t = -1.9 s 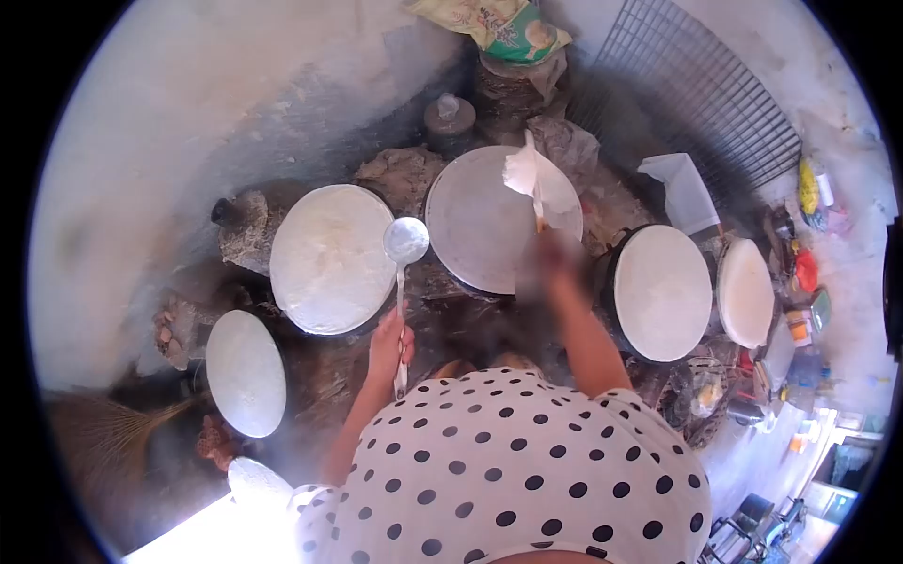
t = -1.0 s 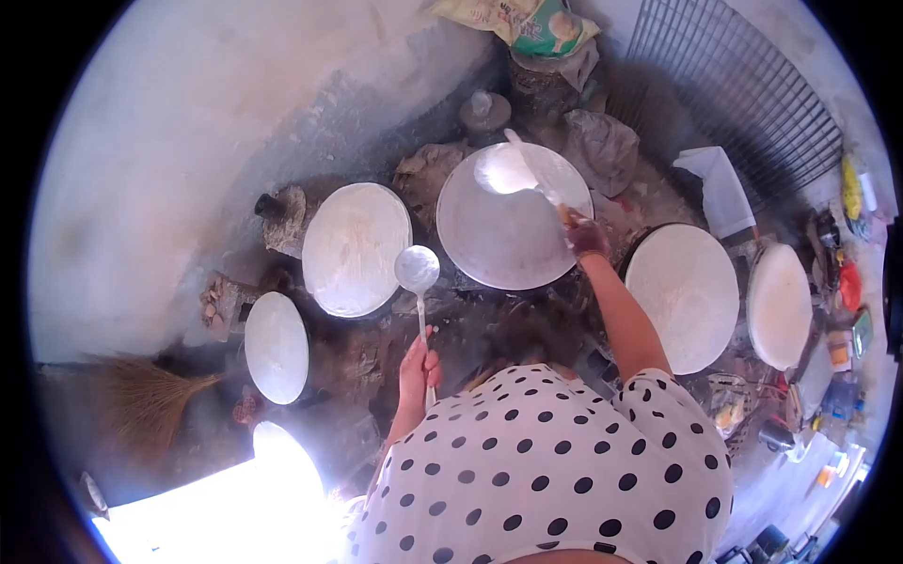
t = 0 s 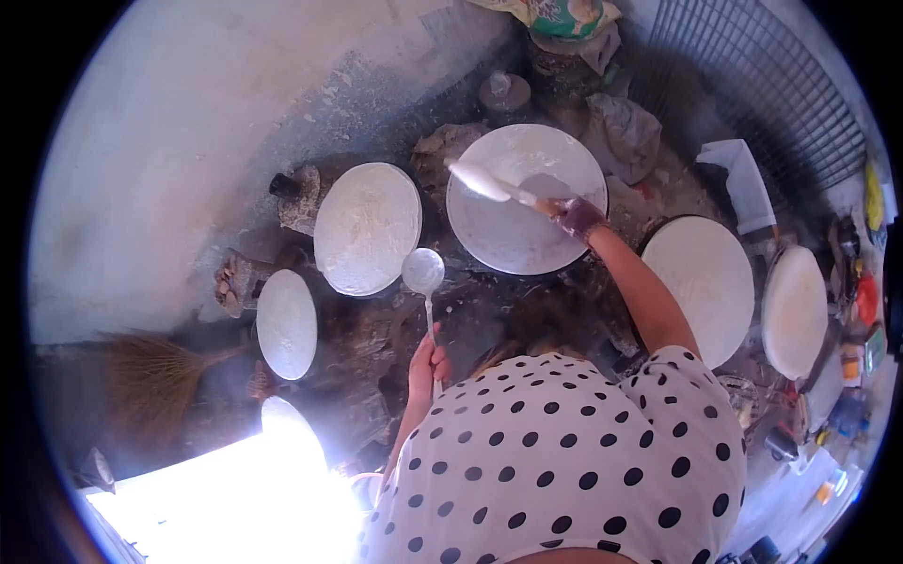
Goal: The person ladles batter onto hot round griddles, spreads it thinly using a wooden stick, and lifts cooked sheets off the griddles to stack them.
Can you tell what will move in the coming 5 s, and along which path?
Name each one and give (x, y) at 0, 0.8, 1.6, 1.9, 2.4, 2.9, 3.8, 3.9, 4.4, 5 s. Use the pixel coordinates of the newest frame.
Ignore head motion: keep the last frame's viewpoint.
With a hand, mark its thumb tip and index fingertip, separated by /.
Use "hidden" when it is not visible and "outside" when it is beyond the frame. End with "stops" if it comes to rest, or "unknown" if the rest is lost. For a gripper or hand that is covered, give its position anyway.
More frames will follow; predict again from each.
metal ladle: (429, 303) (435, 329) (420, 370) (387, 399) (374, 407) (395, 380) (446, 333) (445, 333) (436, 340) (463, 299)
wooden spreading stick: (514, 190) (525, 209) (476, 227) (532, 257) (532, 262) (571, 244) (588, 206) (557, 194) (583, 220) (559, 220)
left hand: (428, 340)/(438, 326) (440, 367)/(447, 352) (423, 402)/(430, 389) (391, 429)/(398, 417) (376, 435)/(384, 423) (394, 412)/(405, 400) (440, 369)/(451, 355) (439, 370)/(450, 356) (432, 383)/(444, 368) (454, 325)/(465, 318)
right hand: (553, 217)/(553, 202) (570, 219)/(561, 203) (493, 275)/(496, 287) (522, 298)/(522, 305) (524, 298)/(533, 300) (572, 290)/(574, 298) (594, 238)/(589, 253) (580, 246)/(582, 249) (591, 265)/(594, 259) (582, 262)/(582, 246)

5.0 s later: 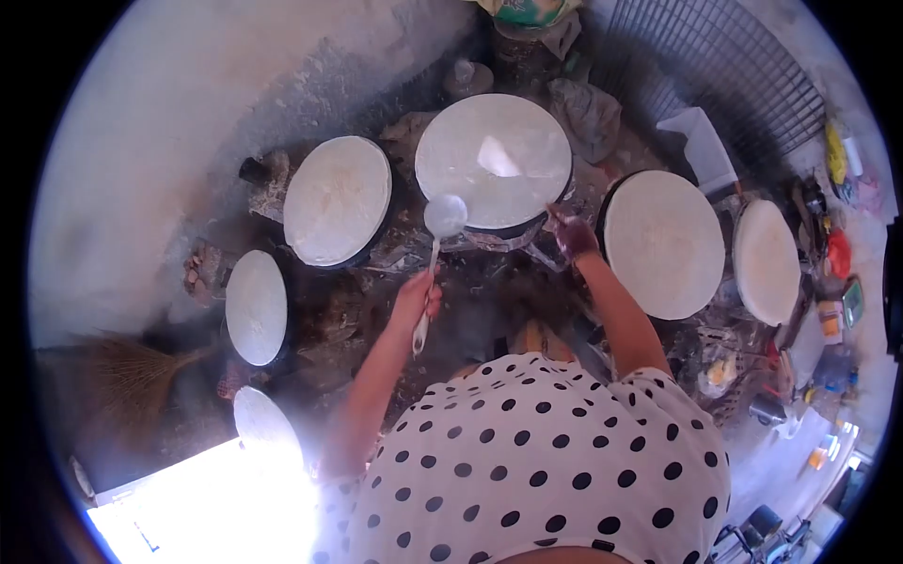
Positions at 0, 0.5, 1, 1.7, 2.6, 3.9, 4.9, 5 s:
metal ladle: (436, 248) (454, 192) (402, 265) (287, 348) (270, 311) (620, 244) (431, 390) (402, 391)
wooden spreading stick: (525, 178) (497, 190) (520, 207) (315, 254) (324, 87) (800, 323) (662, 263) (619, 236)
thin round pancake sheet: (337, 200) (337, 200) (337, 200) (337, 200) (354, 146) (762, 263) stops
left hand: (428, 273)/(439, 269) (448, 215)/(461, 211) (395, 302)/(408, 286) (298, 379)/(303, 363) (284, 351)/(287, 337) (602, 281)/(613, 270) (424, 412)/(435, 402) (394, 410)/(404, 401)
right hand: (550, 216)/(550, 202) (532, 238)/(529, 224) (541, 236)/(543, 227) (360, 256)/(364, 244) (333, 128)/(348, 122) (756, 317)/(757, 323) (616, 283)/(629, 290) (587, 259)/(595, 257)

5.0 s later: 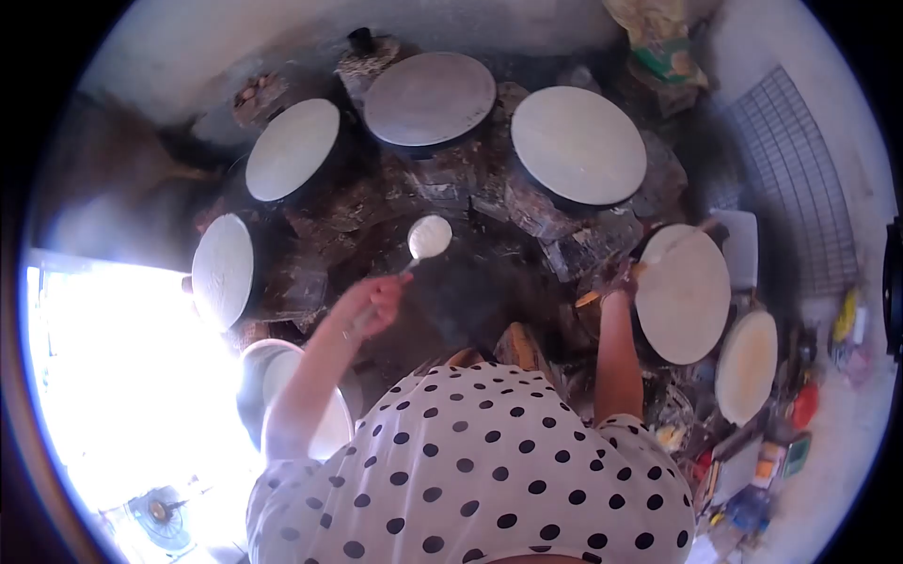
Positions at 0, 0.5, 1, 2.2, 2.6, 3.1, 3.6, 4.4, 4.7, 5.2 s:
metal ladle: (412, 265) (395, 72) (448, 62) (316, 142) (326, 152) (332, 160) (331, 162) (335, 181) (337, 198) (330, 214)
wooden spreading stick: (649, 261) (524, 115) (499, 88) (438, 77) (428, 80) (441, 82) (443, 78) (424, 95) (430, 97) (384, 127)
left hand: (393, 278)/(407, 276) (390, 75)/(390, 81) (443, 74)/(442, 79) (308, 170)/(319, 163) (318, 179)/(328, 171) (327, 187)/(337, 180) (326, 190)/(336, 182) (332, 202)/(340, 199) (337, 219)/(343, 215) (329, 237)/(339, 231)
right hand: (615, 263)/(619, 269) (555, 170)/(557, 148) (522, 125)/(523, 108) (453, 100)/(457, 100) (444, 96)/(450, 95) (463, 94)/(466, 92) (466, 90)/(470, 86) (462, 95)/(462, 93) (470, 103)/(469, 100) (396, 151)/(402, 157)

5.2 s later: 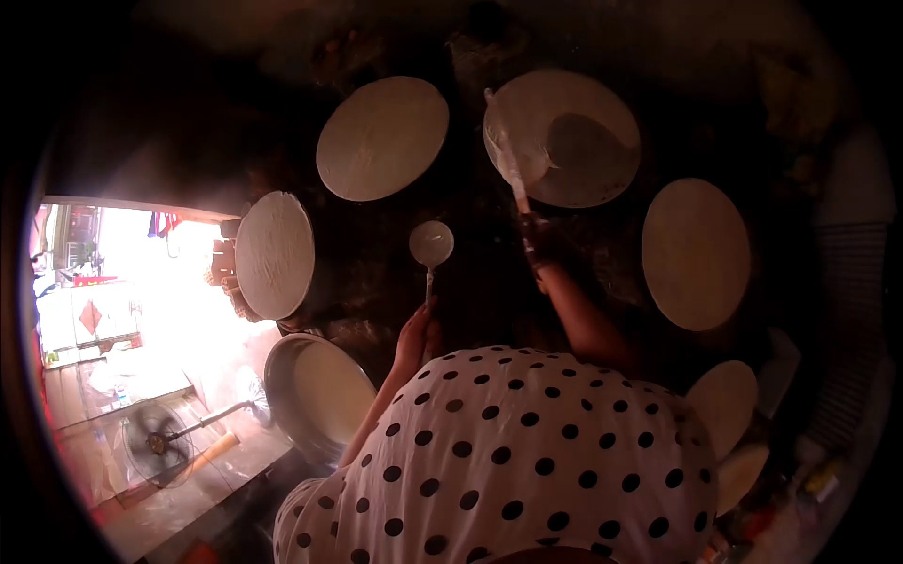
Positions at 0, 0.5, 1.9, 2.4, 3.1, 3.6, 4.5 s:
metal ladle: (429, 278) (378, 305) (458, 255) (457, 254) (457, 264) (471, 254) (501, 188)
wooden spreading stick: (512, 172) (502, 187) (618, 163) (615, 176) (593, 162) (618, 162) (549, 194)
left hand: (425, 311)/(435, 300) (376, 342)/(385, 329) (441, 298)/(454, 286) (439, 297)/(454, 284) (443, 307)/(457, 293) (455, 291)/(468, 280) (492, 223)/(504, 210)
right hand: (521, 214)/(523, 217) (493, 212)/(500, 214) (613, 200)/(614, 195) (608, 198)/(603, 193) (605, 195)/(608, 182) (615, 188)/(620, 181) (580, 220)/(583, 209)

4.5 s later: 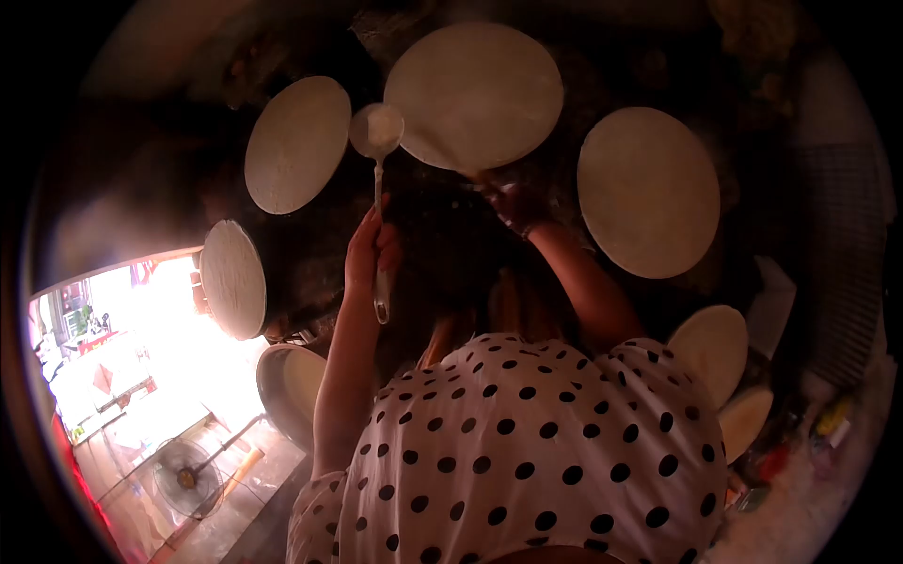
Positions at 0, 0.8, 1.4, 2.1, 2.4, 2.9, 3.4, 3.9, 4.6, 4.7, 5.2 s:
metal ladle: (378, 176) (527, 339) (558, 401) (630, 440) (595, 446) (381, 481) (354, 433) (334, 461) (334, 473) (363, 468) (654, 437)
wooden spreading stick: (454, 161) (659, 336) (735, 364) (727, 484) (732, 483) (414, 428) (360, 439) (359, 465) (386, 456) (425, 453) (638, 444)
thin round pancake sheet: (710, 354) (699, 375) (736, 392) (737, 438) stops
left hand: (375, 215)/(388, 197) (492, 397)/(503, 370) (528, 434)/(540, 418) (599, 468)/(610, 454) (564, 479)/(576, 463) (394, 495)/(395, 487) (363, 444)/(365, 439) (345, 467)/(344, 463) (350, 493)/(347, 479) (367, 482)/(370, 474) (632, 450)/(642, 438)
right hand: (493, 181)/(498, 167) (652, 369)/(675, 367) (722, 412)/(728, 411) (722, 464)/(714, 467) (718, 472)/(710, 469) (470, 458)/(469, 450) (375, 441)/(370, 432) (383, 480)/(377, 467) (443, 483)/(432, 479) (471, 481)/(465, 475) (604, 493)/(619, 491)

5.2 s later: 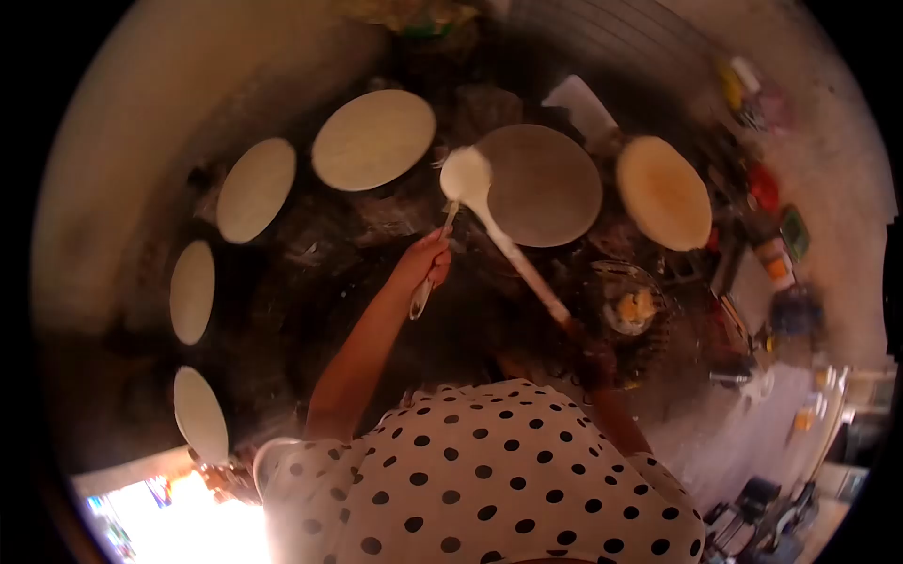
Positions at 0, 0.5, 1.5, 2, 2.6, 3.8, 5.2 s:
metal ladle: (451, 214) (567, 169) (382, 191) (397, 201) (418, 217) (417, 234) hidden
wooden spreading stick: (522, 265) (610, 224) (561, 182) (557, 174) (537, 176) (540, 188) (503, 221)
left hand: (444, 240)/(455, 231) (563, 189)/(564, 185) (374, 221)/(380, 211) (386, 235)/(395, 225) (408, 248)/(415, 239) (412, 267)/(419, 257) unknown
right hand: (570, 346)/(576, 325) (610, 281)/(617, 264) (550, 211)/(562, 207) (553, 210)/(561, 201) (555, 214)/(558, 200) (577, 207)/(572, 193) (486, 254)/(489, 256)

